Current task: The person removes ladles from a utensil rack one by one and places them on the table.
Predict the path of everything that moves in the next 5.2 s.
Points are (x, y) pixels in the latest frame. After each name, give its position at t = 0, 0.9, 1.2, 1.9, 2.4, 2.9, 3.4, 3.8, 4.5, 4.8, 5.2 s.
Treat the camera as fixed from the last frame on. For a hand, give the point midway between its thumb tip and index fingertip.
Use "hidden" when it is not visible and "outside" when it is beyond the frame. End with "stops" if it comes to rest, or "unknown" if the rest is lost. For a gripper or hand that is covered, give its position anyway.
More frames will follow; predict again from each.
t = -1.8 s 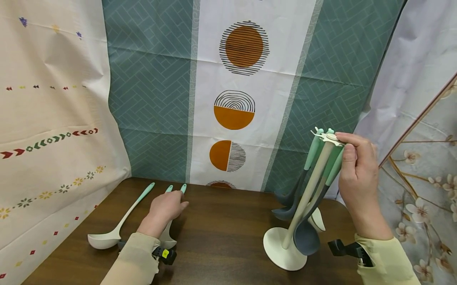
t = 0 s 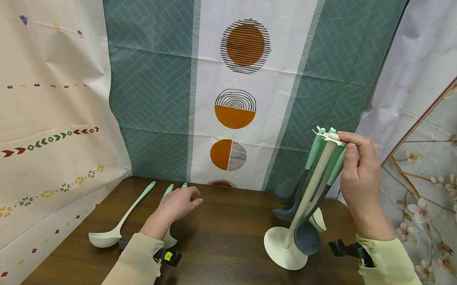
left hand: (198, 201) (206, 197) (209, 195) (216, 192) (222, 189) (228, 189) (233, 189) (237, 189) (246, 190) (250, 191) (259, 190)

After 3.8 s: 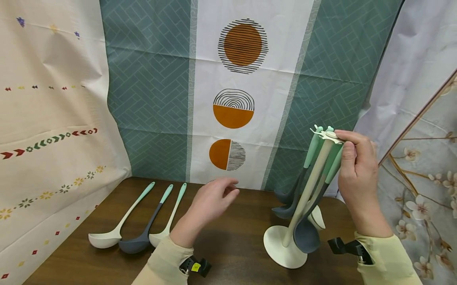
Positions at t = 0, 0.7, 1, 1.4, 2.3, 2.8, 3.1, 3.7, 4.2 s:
left hand: (236, 189) (244, 190) (249, 190) (258, 189) (271, 189) (277, 189) (281, 190) (285, 190) (288, 192)

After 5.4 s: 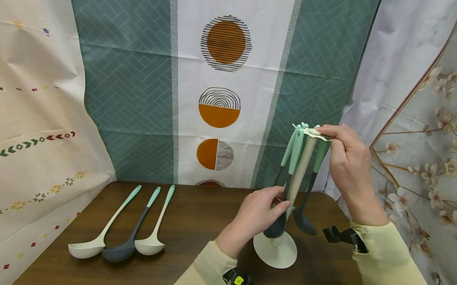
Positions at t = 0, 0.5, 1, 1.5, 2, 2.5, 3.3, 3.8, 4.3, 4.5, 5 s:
dark gray ladle with mint handle: (288, 184) (289, 183) (287, 183) (287, 184) (285, 183) (282, 181) (277, 179) (273, 177) (268, 177) (264, 177) (260, 177)
left hand: (287, 200) (287, 203) (286, 203) (284, 202) (283, 201) (280, 200) (277, 198) (272, 196) (267, 195) (263, 195) (259, 195)
right hand: (327, 131) (317, 132) (319, 131) stops

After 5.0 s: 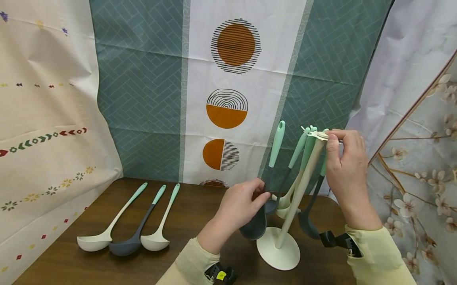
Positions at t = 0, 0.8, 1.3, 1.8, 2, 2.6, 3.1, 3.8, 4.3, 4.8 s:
dark gray ladle with mint handle: (268, 177) (258, 178) (252, 178) (245, 179) (241, 179) (230, 181) (225, 183) (219, 188) (216, 190) (213, 192)
left hand: (265, 195) (255, 195) (248, 196) (240, 195) (237, 195) (226, 197) (219, 199) (213, 203) (211, 206) (206, 207)

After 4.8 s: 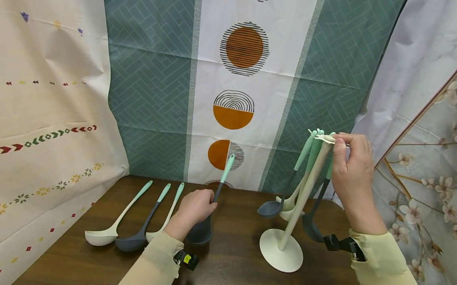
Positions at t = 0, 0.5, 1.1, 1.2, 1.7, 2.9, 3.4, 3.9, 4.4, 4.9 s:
dark gray ladle with mint handle: (218, 192) (216, 194) (212, 195) (212, 196) (208, 198) (201, 201) (199, 203) (197, 205) (194, 207) (193, 209)
left hand: (211, 207) (209, 208) (206, 210) (205, 210) (201, 211) (194, 214) (191, 215) (190, 215) stops

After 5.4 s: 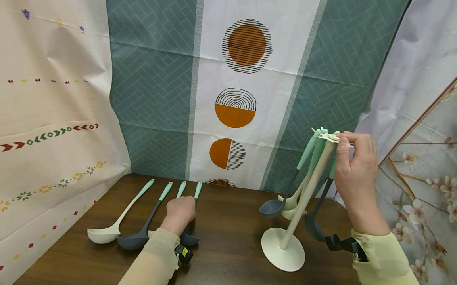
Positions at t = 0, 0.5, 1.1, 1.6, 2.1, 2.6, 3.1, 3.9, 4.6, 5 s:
left hand: (188, 216) (189, 217) (190, 204) (197, 199) (211, 197) (220, 198) (226, 198) (247, 197) (270, 194) (280, 195)

